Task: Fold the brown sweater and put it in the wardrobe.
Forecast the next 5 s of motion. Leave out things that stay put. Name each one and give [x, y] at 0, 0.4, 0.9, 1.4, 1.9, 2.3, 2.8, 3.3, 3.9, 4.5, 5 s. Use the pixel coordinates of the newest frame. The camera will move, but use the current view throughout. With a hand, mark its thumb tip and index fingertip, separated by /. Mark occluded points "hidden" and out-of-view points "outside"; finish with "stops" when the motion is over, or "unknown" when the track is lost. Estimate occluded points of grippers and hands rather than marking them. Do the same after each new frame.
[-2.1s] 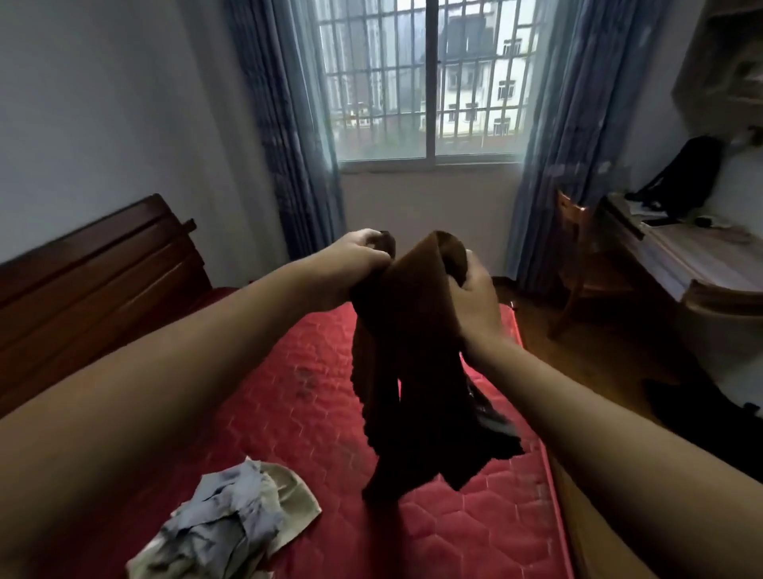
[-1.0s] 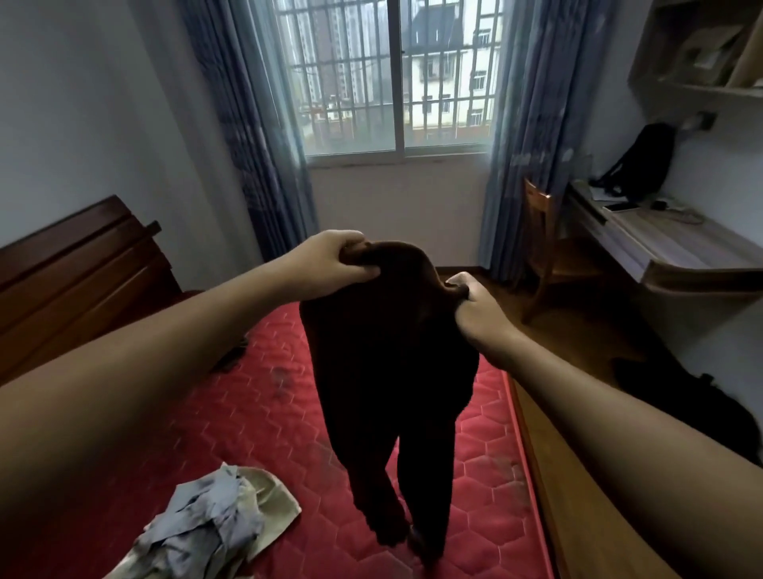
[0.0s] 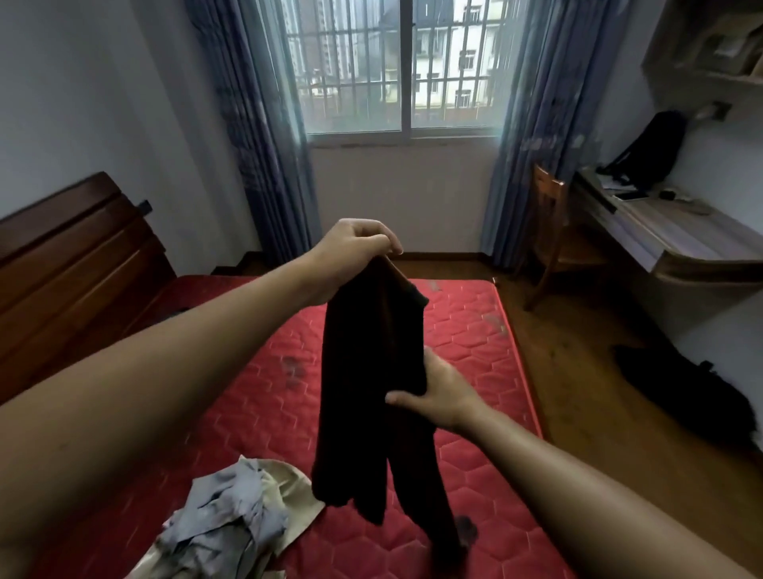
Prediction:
brown sweater with grey trim: [376, 388] [301, 373] [332, 343] [385, 377] [387, 446] [404, 480] [406, 470] [408, 482] [410, 481] [407, 483] [403, 484]
left hand: [382, 251]/[400, 256] [264, 246]/[278, 242] [214, 259]/[220, 260] [270, 297]/[274, 298] [276, 336]/[293, 348] [334, 407]/[344, 403] [372, 392]/[371, 370] [358, 445]/[355, 442] [349, 444]/[354, 429] [345, 437]/[345, 426] [353, 504]/[346, 489]
right hand: [389, 397]/[401, 359] [385, 362]/[378, 357] [421, 281]/[415, 268] [468, 314]/[472, 297] [487, 352]/[481, 341] [483, 417]/[476, 411] [438, 396]/[435, 380] [458, 449]/[456, 455] [470, 433]/[467, 433] [470, 431]/[470, 420] [464, 485]/[459, 486]

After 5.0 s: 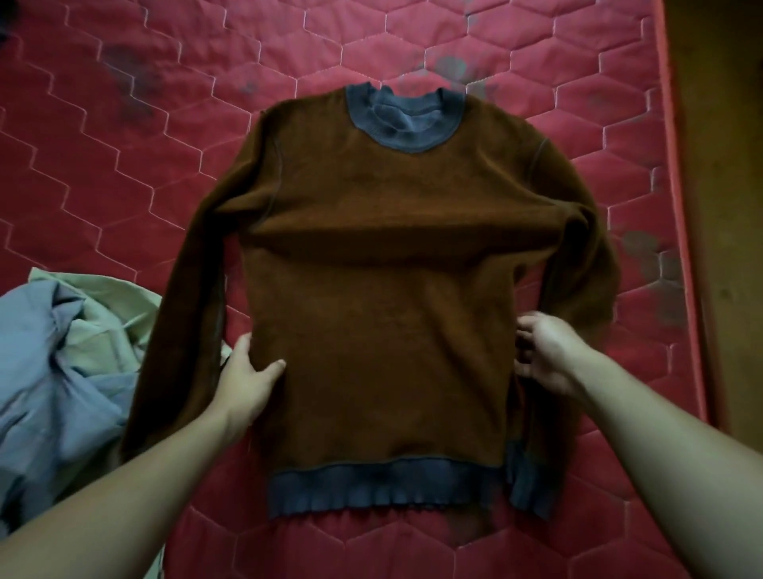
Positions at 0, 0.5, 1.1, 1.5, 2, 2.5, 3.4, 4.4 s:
brown sweater with grey trim: [384, 304] [399, 306] [396, 311] [400, 308] [400, 308] [400, 308] [394, 315] [381, 317]
left hand: [283, 357]/[267, 328] [252, 411]/[246, 400] [236, 486]/[224, 439] [364, 395]/[357, 344] [340, 230]/[328, 190] [337, 230]/[322, 188] [650, 463]/[650, 435] [496, 410]/[488, 409]
right hand: [512, 318]/[499, 321] [575, 413]/[574, 430] [533, 500]/[549, 477] [479, 390]/[495, 338] [474, 233]/[503, 197] [474, 236]/[497, 198] [635, 421]/[635, 412] [467, 323]/[472, 300]

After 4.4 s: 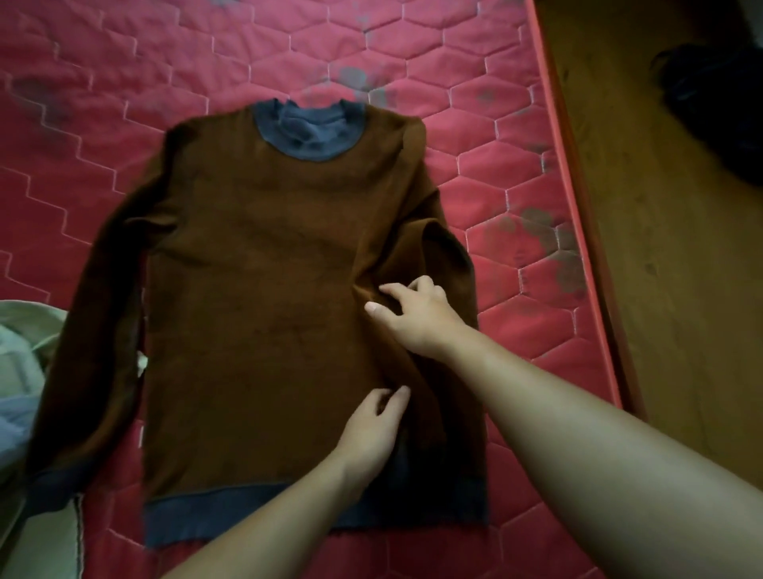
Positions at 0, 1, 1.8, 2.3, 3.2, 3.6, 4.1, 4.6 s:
brown sweater with grey trim: [304, 313] [309, 324] [321, 299] [314, 295] [313, 298] [313, 299] [315, 296] [280, 291]
left hand: [405, 383]/[404, 386] [415, 197]/[421, 179] [386, 144]/[392, 132] [408, 145]/[401, 119] [337, 417]/[362, 395] [309, 428]/[322, 392] [92, 389]/[53, 342] [196, 407]/[209, 378]
right hand: [371, 303]/[383, 284] [444, 243]/[439, 221] [453, 229]/[453, 206] [456, 226]/[453, 212] [370, 411]/[378, 400] [351, 403]/[372, 401] [288, 349]/[308, 333] [169, 321]/[163, 318]

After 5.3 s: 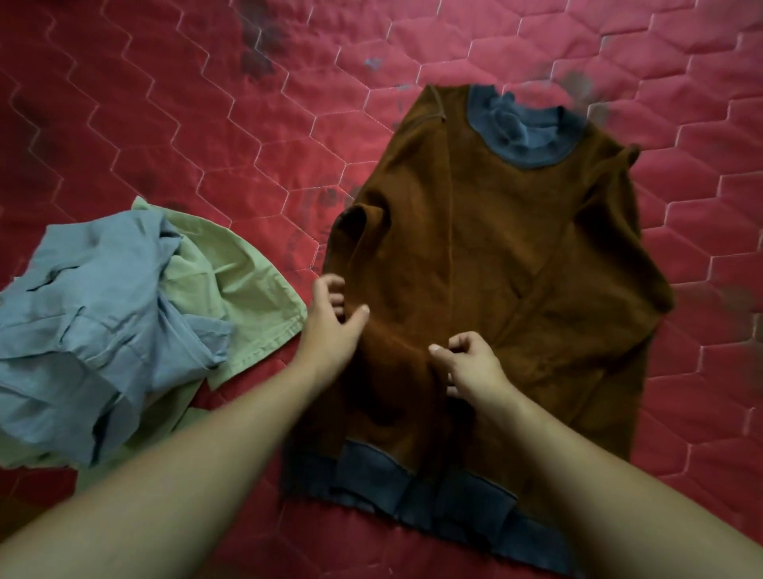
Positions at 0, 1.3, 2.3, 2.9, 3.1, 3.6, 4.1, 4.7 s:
brown sweater with grey trim: [483, 310] [477, 304] [482, 311] [482, 311] [487, 307] [497, 287] [510, 262] [498, 209]
left hand: [366, 309]/[345, 281] [371, 301]/[341, 233] [436, 433]/[444, 364] [388, 510]/[437, 467] [356, 489]/[403, 459] [394, 365]/[399, 372] [468, 263]/[467, 249] [443, 247]/[444, 204]
right hand: [431, 345]/[443, 344] [428, 277]/[437, 260] [467, 428]/[488, 375] [475, 542]/[455, 471] [513, 535]/[487, 486] [548, 410]/[544, 401] [602, 284]/[576, 268] [521, 265]/[538, 224]

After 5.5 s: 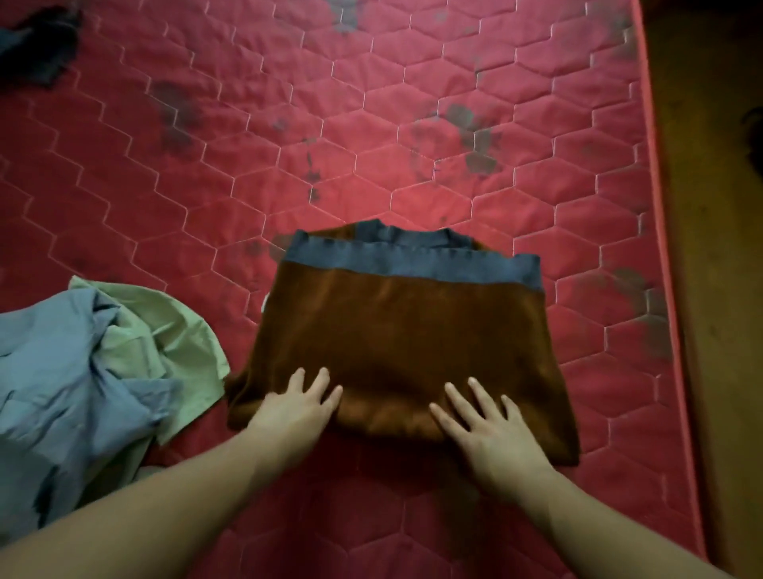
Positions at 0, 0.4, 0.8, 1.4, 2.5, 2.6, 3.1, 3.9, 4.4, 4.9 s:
brown sweater with grey trim: [403, 334] [406, 347] [407, 346] [406, 324] [408, 327] [408, 327] [408, 327] [471, 334] [501, 341] [506, 341]
left hand: [314, 420]/[343, 380] [353, 320]/[352, 267] [313, 260]/[307, 237] [299, 215]/[292, 198] [361, 375]/[363, 331] [359, 381]/[363, 337] [319, 359]/[286, 314] [439, 342]/[443, 295] [521, 399]/[520, 360] [462, 343]/[447, 295]
right hand: [461, 477]/[445, 423] [445, 334]/[457, 278] [486, 282]/[515, 256] [516, 249]/[534, 236] [418, 381]/[425, 337] [413, 393]/[424, 348] [469, 383]/[491, 341] [478, 315]/[450, 327] [550, 368]/[557, 349] [502, 337]/[515, 298]

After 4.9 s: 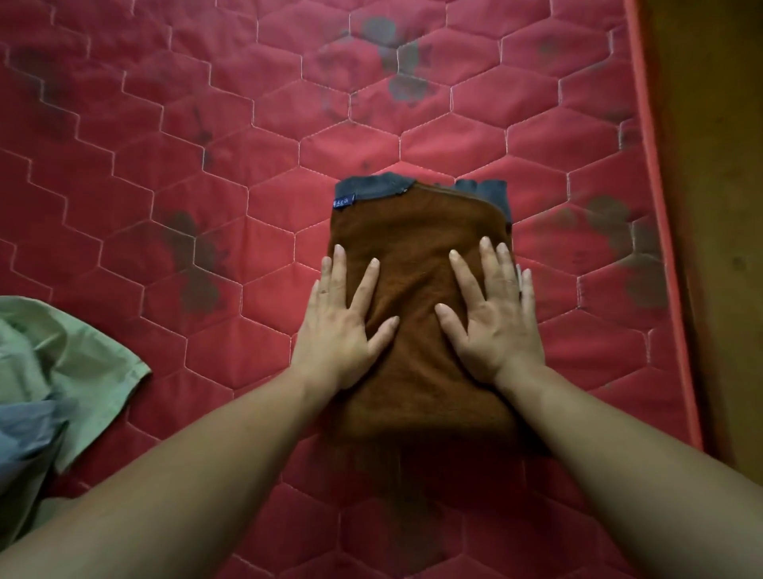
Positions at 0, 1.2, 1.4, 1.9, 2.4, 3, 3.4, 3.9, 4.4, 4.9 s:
brown sweater with grey trim: [420, 308] [420, 308] [420, 308] [426, 318] [339, 444] hidden hidden hidden hidden hidden
left hand: [394, 317]/[370, 259] [396, 347]/[389, 290] [404, 281]/[392, 225] [361, 330]/[337, 307] [278, 345]/[291, 309] unknown
right hand: [441, 305]/[456, 253] [465, 330]/[473, 292] [440, 266]/[459, 217] [482, 326]/[491, 327] [462, 371]/[435, 378] unknown

